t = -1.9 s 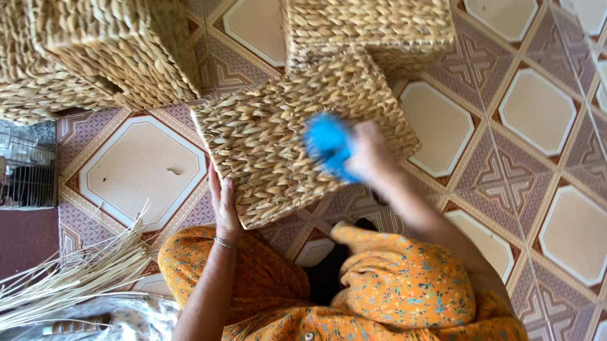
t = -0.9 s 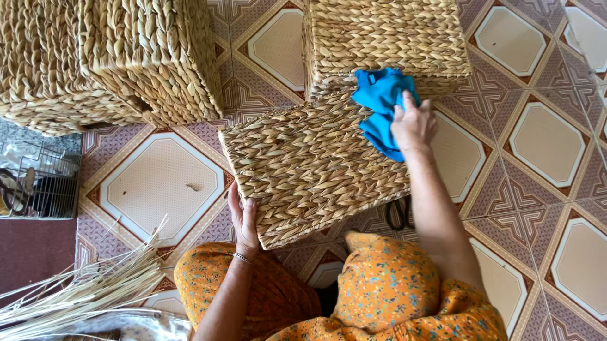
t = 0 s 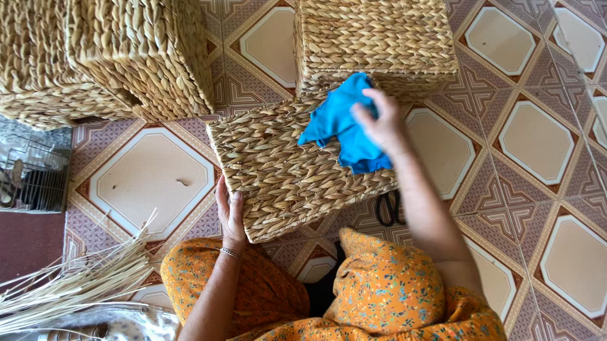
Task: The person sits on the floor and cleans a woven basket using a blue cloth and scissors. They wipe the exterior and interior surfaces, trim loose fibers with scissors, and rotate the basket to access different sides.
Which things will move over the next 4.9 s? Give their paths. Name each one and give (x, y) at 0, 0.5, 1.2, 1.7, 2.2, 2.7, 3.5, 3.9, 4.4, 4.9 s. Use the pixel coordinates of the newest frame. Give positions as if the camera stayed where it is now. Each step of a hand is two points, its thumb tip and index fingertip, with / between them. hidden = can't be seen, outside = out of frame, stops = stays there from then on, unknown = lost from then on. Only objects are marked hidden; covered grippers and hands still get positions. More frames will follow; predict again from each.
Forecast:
rectangular woven basket: (308, 163) (310, 162) (309, 160) (311, 147) (304, 155) (308, 152) (310, 156) (297, 139) (298, 154) (305, 154)
blue cloth: (347, 125) (379, 109) (361, 136) (265, 211) (401, 153) (305, 194) (415, 130) (407, 145) (372, 114) (303, 118)
left hand: (237, 194)/(222, 176) (238, 196)/(223, 177) (237, 196)/(226, 176) (231, 195)/(223, 177) (234, 191)/(227, 175) (233, 193)/(224, 177) (228, 162)/(187, 128) (251, 215)/(196, 183) (279, 228)/(229, 201) (272, 232)/(225, 209)
right hand: (347, 104)/(360, 83) (377, 115)/(392, 80) (367, 141)/(369, 124) (289, 216)/(273, 200) (402, 163)/(416, 135) (310, 200)/(306, 192) (416, 128)/(418, 111) (413, 134)/(418, 117) (356, 137)/(362, 103) (328, 120)/(325, 119)

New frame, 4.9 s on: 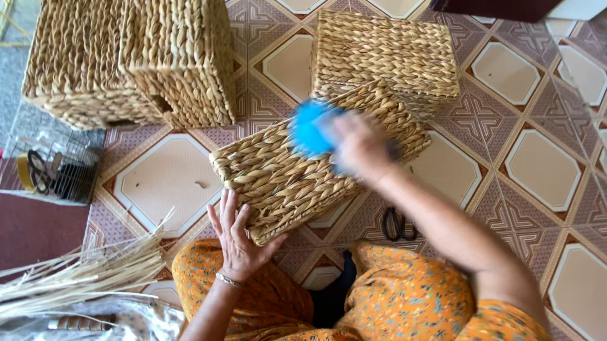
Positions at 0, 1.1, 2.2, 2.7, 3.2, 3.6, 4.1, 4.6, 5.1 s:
rectangular woven basket: (318, 163) (308, 173) (311, 157) (313, 162) (305, 169) (316, 159) stops
blue cloth: (318, 131) (374, 116) (270, 175) (273, 177) (267, 147) (257, 131) stops
black-handled scissors: (397, 216) (397, 216) (397, 216) (397, 216) (397, 216) (398, 213) (464, 191) (473, 171) (472, 165)
left hand: (284, 234)/(244, 206) (282, 241)/(248, 221) (271, 232)/(222, 194) (278, 226)/(266, 183) (252, 169)/(265, 144) (376, 153)/(382, 147) (369, 145)/(377, 140) (380, 144)/(388, 143) (367, 118)/(370, 112)
right hand: (340, 135)/(338, 134) (374, 127)/(384, 93) (273, 188)/(263, 177) (289, 196)/(281, 164) (388, 216)/(395, 218) (381, 240)/(388, 229) (418, 223)/(428, 197) (418, 206)/(431, 176) (418, 199)/(433, 168)

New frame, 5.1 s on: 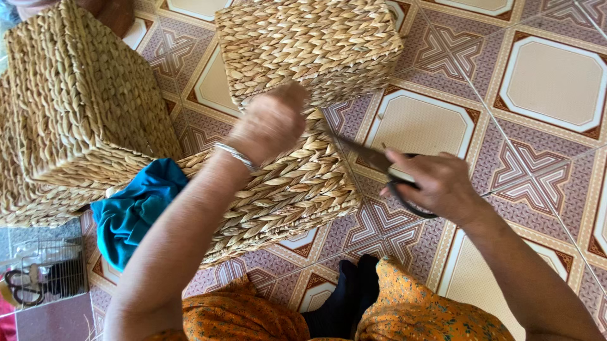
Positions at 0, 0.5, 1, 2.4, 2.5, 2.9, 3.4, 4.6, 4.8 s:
blue cloth: (138, 210) (138, 210) (138, 210) (186, 200) (240, 193) (264, 196) (235, 203) (284, 211) (187, 245)
black-handled scissors: (387, 167) (372, 169) (334, 164) (385, 221) stops
left hand: (292, 119)/(294, 109) (286, 143)/(283, 143) (258, 146)/(267, 141) (210, 188)/(201, 169) (266, 182)/(272, 157) (289, 191)/(287, 175) (254, 196)/(256, 184) (305, 225)/(317, 206) (210, 266)/(192, 244)
right hand: (381, 190)/(384, 151) (389, 186)/(380, 152) (358, 179)/(339, 148) (367, 169)/(367, 137) (347, 176)/(350, 137) (366, 166)/(364, 139) (373, 162)/(361, 141) (352, 169)/(358, 141) (373, 158)/(362, 136)

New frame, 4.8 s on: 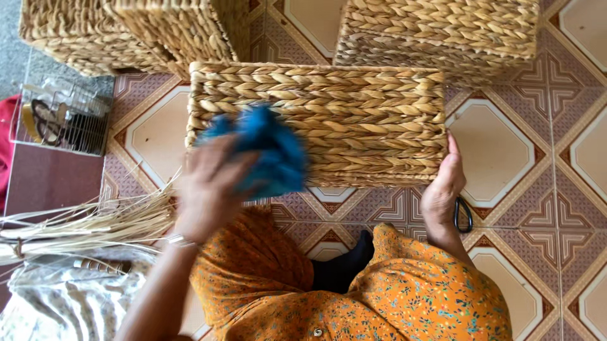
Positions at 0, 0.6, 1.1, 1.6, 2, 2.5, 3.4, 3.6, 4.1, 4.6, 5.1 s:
rectangular woven basket: (316, 128) (319, 126) (311, 129) (308, 126) (312, 129) (308, 124) (291, 140) (291, 140) (293, 137) (299, 143) (297, 141)
blue cloth: (261, 153) (393, 154) (252, 141) (391, 149) (227, 140) (382, 152) (376, 136) (376, 118) (372, 109) (264, 141) (427, 110)
left hand: (259, 186)/(257, 156) (424, 159)/(446, 145) (244, 134)/(255, 119) (395, 140)/(420, 127) (221, 137)/(231, 119) (407, 139)/(420, 130) (392, 125)/(389, 82) (352, 115)/(369, 55) (218, 151)/(180, 108) (216, 169)/(188, 130) (213, 158)/(187, 123)
right hand: (460, 154)/(451, 130) (459, 152)/(448, 128) (453, 147)/(448, 126) (453, 148)/(444, 124) (453, 146)/(446, 125) (458, 142)/(447, 118) (473, 137)/(485, 96) (358, 144)/(407, 56) (347, 151)/(356, 92) (262, 169)/(222, 161) (422, 97)/(434, 78)

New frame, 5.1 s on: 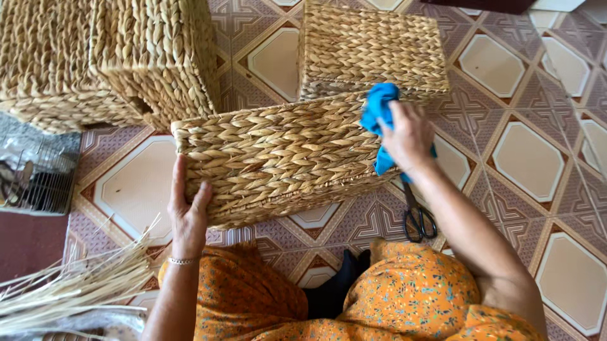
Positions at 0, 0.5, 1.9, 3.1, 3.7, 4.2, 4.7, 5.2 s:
rectangular woven basket: (289, 159) (291, 150) (284, 155) (295, 190) (300, 212) (302, 207) (305, 175) (301, 182)
blue cloth: (387, 125) (256, 179) (400, 153) (358, 125) (361, 154) (406, 162) (405, 184) (378, 139)
left hand: (209, 185)/(182, 155) (202, 181)/(183, 154) (198, 185)/(181, 160) (217, 225)/(193, 199) (227, 262)/(181, 237) (232, 278)/(209, 248) (222, 234)/(212, 206) (221, 210)/(215, 193)
right hand: (380, 117)/(387, 102) (263, 203)/(248, 202) (403, 159)/(393, 146) (319, 106)/(323, 103) (348, 155)/(349, 141) (417, 155)/(417, 139) (404, 187)/(408, 169) (381, 145)/(383, 127)

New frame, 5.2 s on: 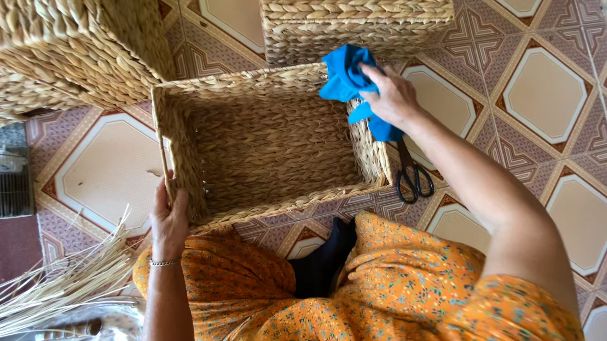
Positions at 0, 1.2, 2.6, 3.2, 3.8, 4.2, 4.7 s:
blue cloth: (357, 87) (388, 141) (351, 117) (223, 87) (263, 73) (214, 91) (356, 81)
left hand: (184, 191)/(174, 173) (339, 190)/(341, 187) (272, 189)/(266, 164) (193, 178)/(181, 161) (193, 171)/(182, 156) (189, 174)/(180, 157) (172, 167)/(178, 154)
right hand: (360, 95)/(362, 71) (382, 159)/(387, 135) (340, 123)/(337, 92) (234, 91)/(215, 85) (260, 79)/(249, 59) (230, 92)/(207, 83) (357, 67)/(349, 65)

